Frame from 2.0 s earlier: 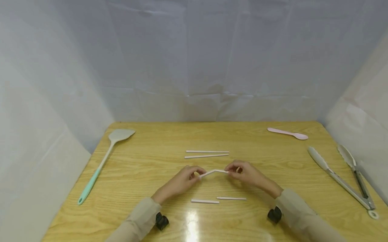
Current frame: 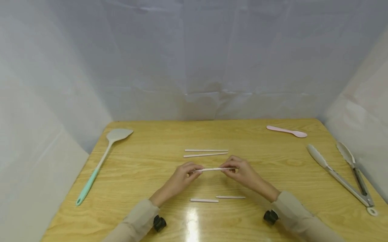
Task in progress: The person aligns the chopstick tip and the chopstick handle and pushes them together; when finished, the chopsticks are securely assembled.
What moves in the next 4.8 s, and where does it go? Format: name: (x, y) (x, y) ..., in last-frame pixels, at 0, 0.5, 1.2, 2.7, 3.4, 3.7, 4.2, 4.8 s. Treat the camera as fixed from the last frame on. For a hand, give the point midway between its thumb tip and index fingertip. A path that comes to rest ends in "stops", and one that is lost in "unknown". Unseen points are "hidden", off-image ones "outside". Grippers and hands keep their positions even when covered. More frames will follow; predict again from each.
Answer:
pink chopstick handle: (201, 170) (200, 170) (198, 168) stops
left hand: (198, 170) (197, 169) (197, 167) (191, 162) stops
right hand: (215, 168) (214, 168) (214, 166) (221, 161) stops

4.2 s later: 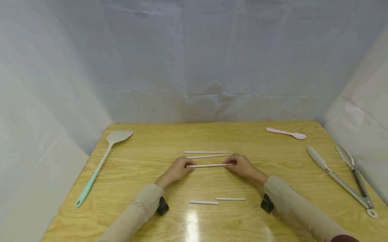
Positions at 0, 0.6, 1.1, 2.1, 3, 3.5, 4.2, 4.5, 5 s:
left hand: (191, 166) (191, 165) (191, 165) (190, 165) (193, 173) (195, 182) (199, 197) (200, 198) (198, 200)
right hand: (218, 164) (219, 164) (219, 164) (221, 163) (219, 175) (220, 186) (219, 195) stops

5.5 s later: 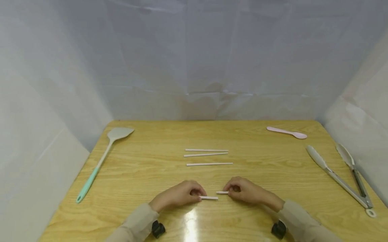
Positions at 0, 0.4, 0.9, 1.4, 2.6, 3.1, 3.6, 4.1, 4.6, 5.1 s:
pink chopstick handle: (204, 198) (203, 187) (203, 181) (202, 181) (201, 179) stops
pink chopstick tip: (230, 193) (229, 185) (227, 180) (227, 181) (226, 179) stops
left hand: (198, 195) (198, 186) (198, 180) (197, 179) (200, 176) stops
right hand: (220, 191) (220, 183) (219, 178) (220, 179) (217, 177) stops

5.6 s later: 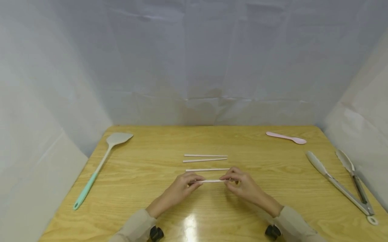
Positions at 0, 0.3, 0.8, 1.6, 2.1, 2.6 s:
left hand: (199, 180) (196, 178) (191, 177) stops

